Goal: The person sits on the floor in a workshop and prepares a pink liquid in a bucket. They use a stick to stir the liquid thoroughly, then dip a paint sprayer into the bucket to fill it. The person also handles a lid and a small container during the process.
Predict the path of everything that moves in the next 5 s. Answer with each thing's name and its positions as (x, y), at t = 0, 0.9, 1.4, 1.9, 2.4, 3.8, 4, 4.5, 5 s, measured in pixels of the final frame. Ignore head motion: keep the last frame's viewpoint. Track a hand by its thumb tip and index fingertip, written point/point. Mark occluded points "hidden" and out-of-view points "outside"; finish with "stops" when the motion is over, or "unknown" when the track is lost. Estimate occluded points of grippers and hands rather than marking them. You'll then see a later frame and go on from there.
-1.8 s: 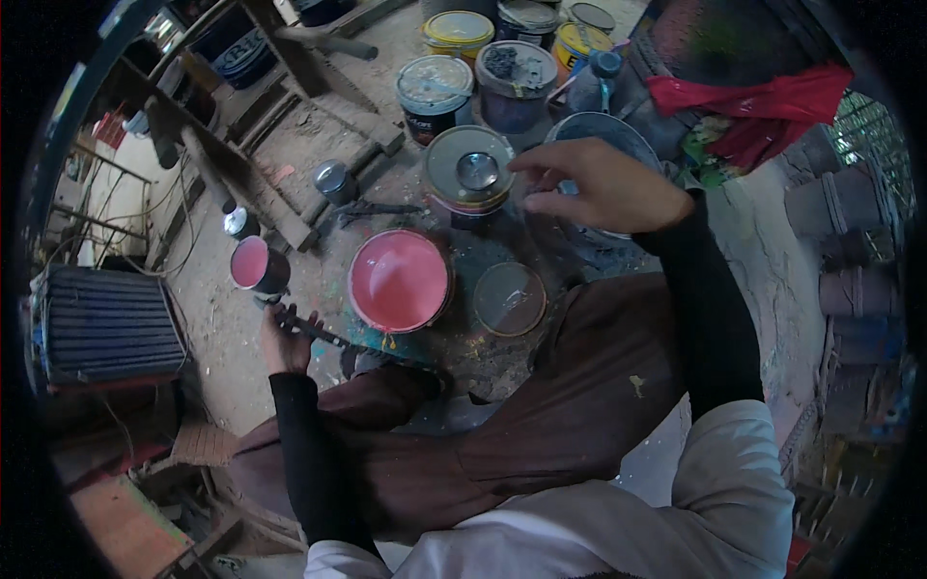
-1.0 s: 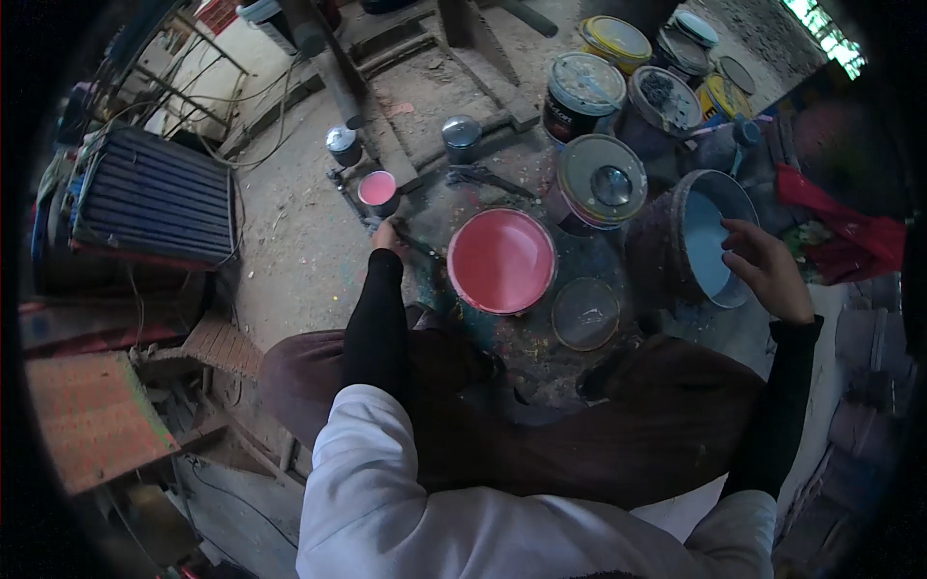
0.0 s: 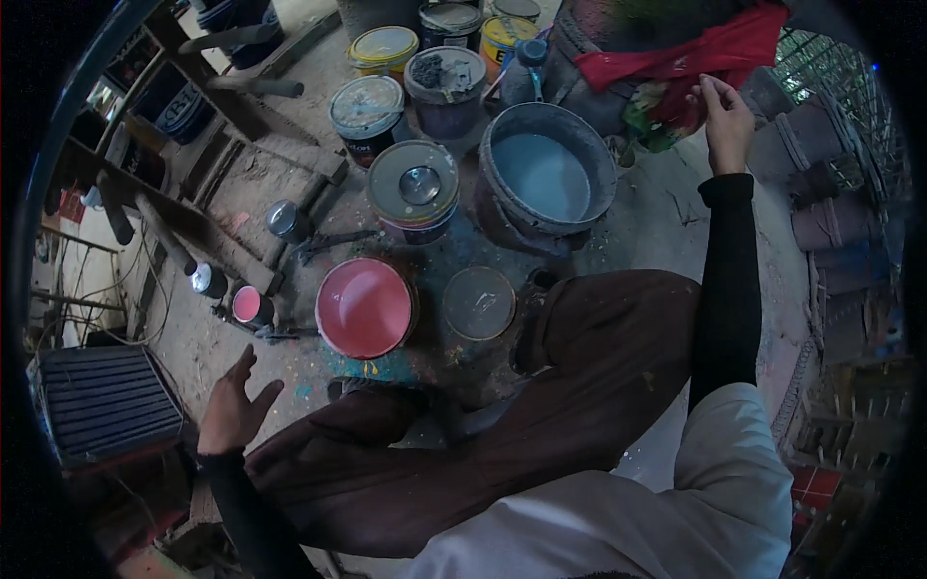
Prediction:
yellow bucket of pink paint: (366, 308) (366, 308) (366, 308) (367, 306) (374, 287) (378, 289) stops
thin stirring stick: hidden hidden hidden hidden (649, 107) (393, 357) (399, 356) (400, 358) (389, 355)
left hand: (277, 384)/(250, 343) (269, 434)/(242, 431) (275, 430)/(249, 434) (384, 344)/(372, 351) (398, 317)/(378, 323) (399, 320)/(366, 326) (401, 321)/(369, 329) (398, 321)/(379, 325) (399, 320)/(398, 329)
right hand: (710, 81)/(699, 80) (670, 168)/(680, 158) (668, 147)/(676, 145) (700, 235)/(691, 234) (686, 161)/(650, 150) (429, 373)/(414, 354) (434, 374)/(421, 356) (444, 381)/(419, 357) (433, 388)/(410, 359)

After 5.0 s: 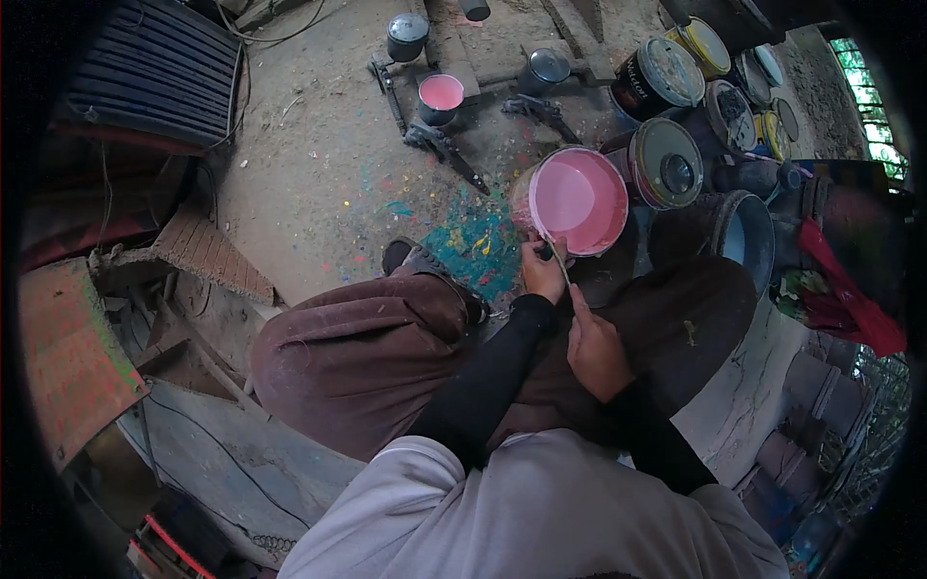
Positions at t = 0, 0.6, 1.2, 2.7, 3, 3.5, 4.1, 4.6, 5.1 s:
thin stirring stick: (562, 266) (570, 265) (582, 281) (568, 278) (566, 279) (568, 273) (587, 265) (584, 274) (579, 274)
left hand: (562, 237)/(546, 240) (555, 235)/(541, 241) (568, 236)/(554, 242) (571, 240)/(561, 244) stops
right hand: (575, 325)/(577, 287) (590, 305)/(583, 271) (598, 321)/(592, 289) (576, 333)/(579, 296) (572, 334)/(576, 297) (581, 330)/(582, 293) (620, 299)/(605, 270) (611, 321)/(603, 287) (599, 330)/(595, 292)

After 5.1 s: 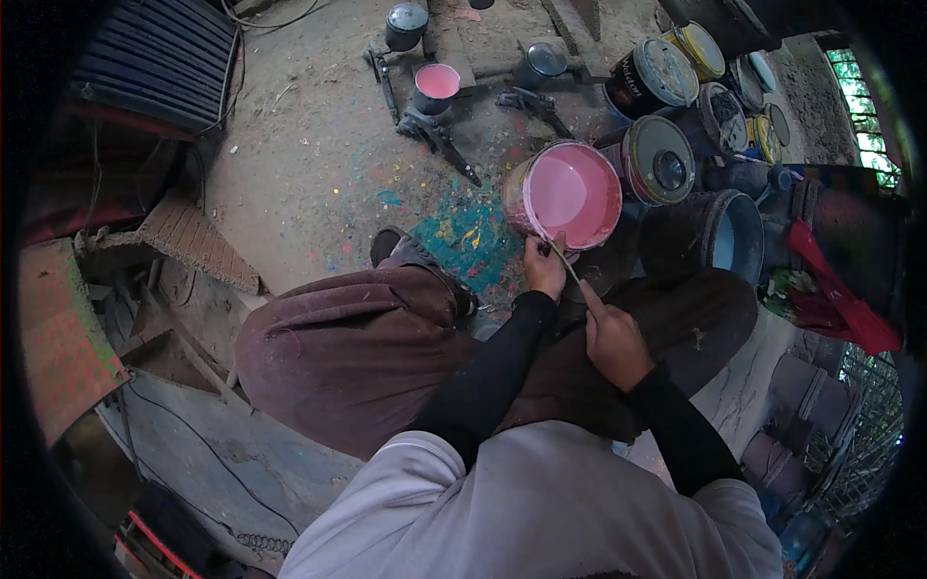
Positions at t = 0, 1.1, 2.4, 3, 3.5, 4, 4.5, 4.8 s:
right hand: (589, 322)/(584, 284) (599, 294)/(579, 273) (591, 314)/(585, 280) (568, 334)/(570, 287) (585, 308)/(577, 269) (588, 315)/(580, 280) (574, 323)/(572, 283) (559, 326)/(563, 284)

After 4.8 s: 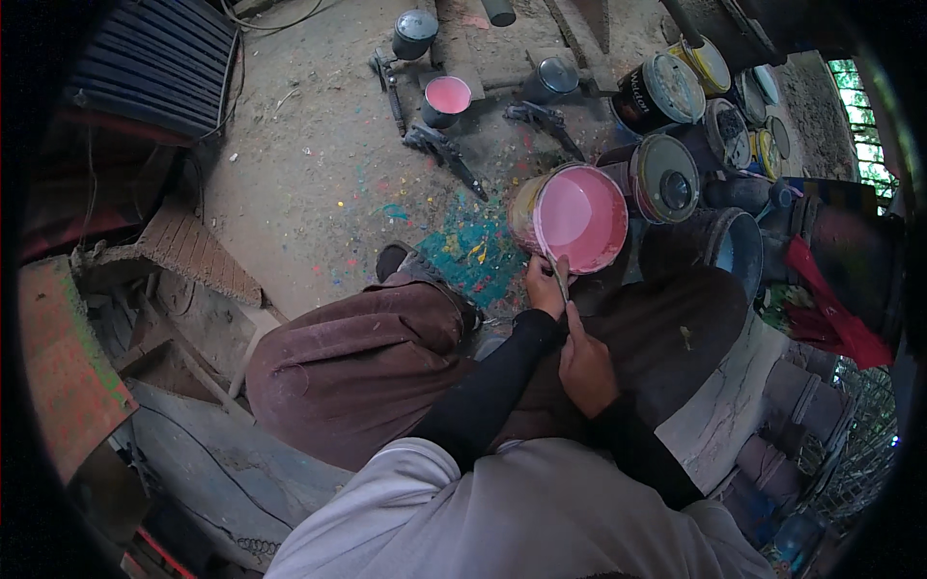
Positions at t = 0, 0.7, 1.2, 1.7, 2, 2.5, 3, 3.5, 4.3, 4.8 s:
right hand: (567, 345)/(573, 304) (580, 340)/(573, 306) (580, 336)/(577, 303) (589, 316)/(582, 280) (596, 344)/(592, 312) (592, 342)/(591, 308) (577, 352)/(582, 307) (594, 337)/(588, 303) (604, 331)/(594, 297) (584, 337)/(583, 298)

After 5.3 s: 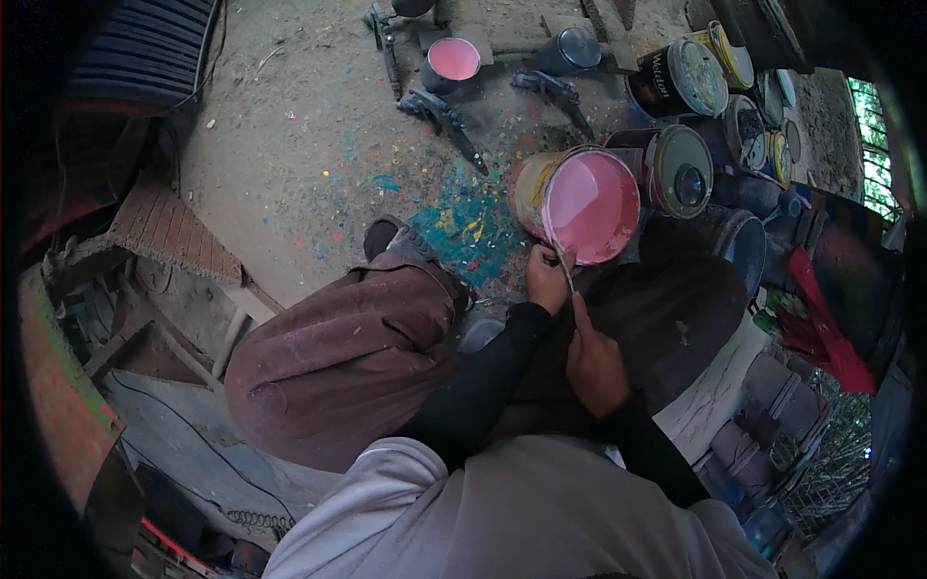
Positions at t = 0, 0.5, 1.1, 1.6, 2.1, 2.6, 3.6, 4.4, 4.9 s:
round gray bucket lid: (586, 268) (586, 268) (586, 268) (586, 268) (586, 268) (586, 268) (586, 268) (586, 268) (574, 252)
thin stirring stick: (568, 275) (579, 272) (572, 294) (586, 304) (650, 318) (736, 330) (737, 322) hidden hidden
left hand: (574, 247)/(558, 255) (570, 244)/(556, 254) (571, 236)/(557, 243) (564, 247)/(548, 244) (560, 245)/(533, 234) (592, 299)/(575, 277) (698, 272)/(684, 265) (517, 299)/(507, 287) (491, 305)/(478, 293)
right hand: (576, 339)/(581, 294) (600, 320)/(592, 285) (591, 344)/(588, 309) (614, 359)/(610, 324) (672, 367)/(668, 331) (737, 360)/(736, 329) (731, 337)/(730, 332) (729, 292)/(723, 293) (592, 240)/(596, 235)

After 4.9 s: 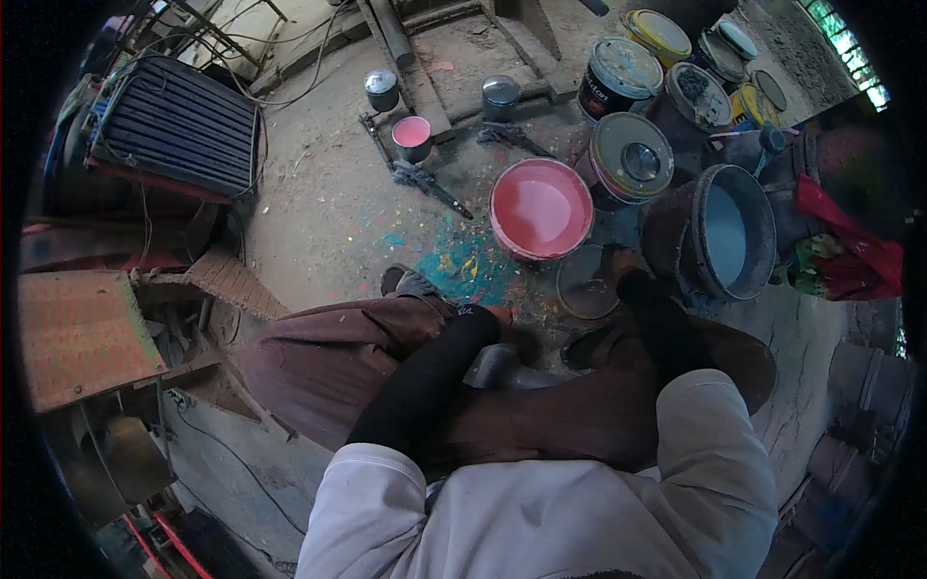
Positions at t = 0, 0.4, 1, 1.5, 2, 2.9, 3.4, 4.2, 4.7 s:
yellow bucket of pink paint: (540, 210) (540, 210) (540, 210) (549, 218) (549, 216) (551, 214) (552, 211) (568, 219) (740, 72)
round gray bucket lid: (591, 281) (594, 286) (562, 205) (553, 205) (552, 202) (552, 209) (559, 206) (571, 206) (761, 25)
left hand: (510, 337)/(499, 330) (494, 309)/(480, 305) (472, 252)/(461, 259) (508, 212)/(494, 219) (513, 217)/(502, 224) (510, 172)/(493, 195) (552, 200)/(535, 172) (467, 301)/(462, 296) (475, 275)/(481, 268)
right hand: (605, 264)/(610, 260) (618, 273)/(616, 259) (605, 195)/(614, 191) (596, 191)/(605, 190) (593, 196)/(602, 197) (595, 198)/(592, 209) (596, 201)/(603, 203) (577, 176)/(583, 182) unknown

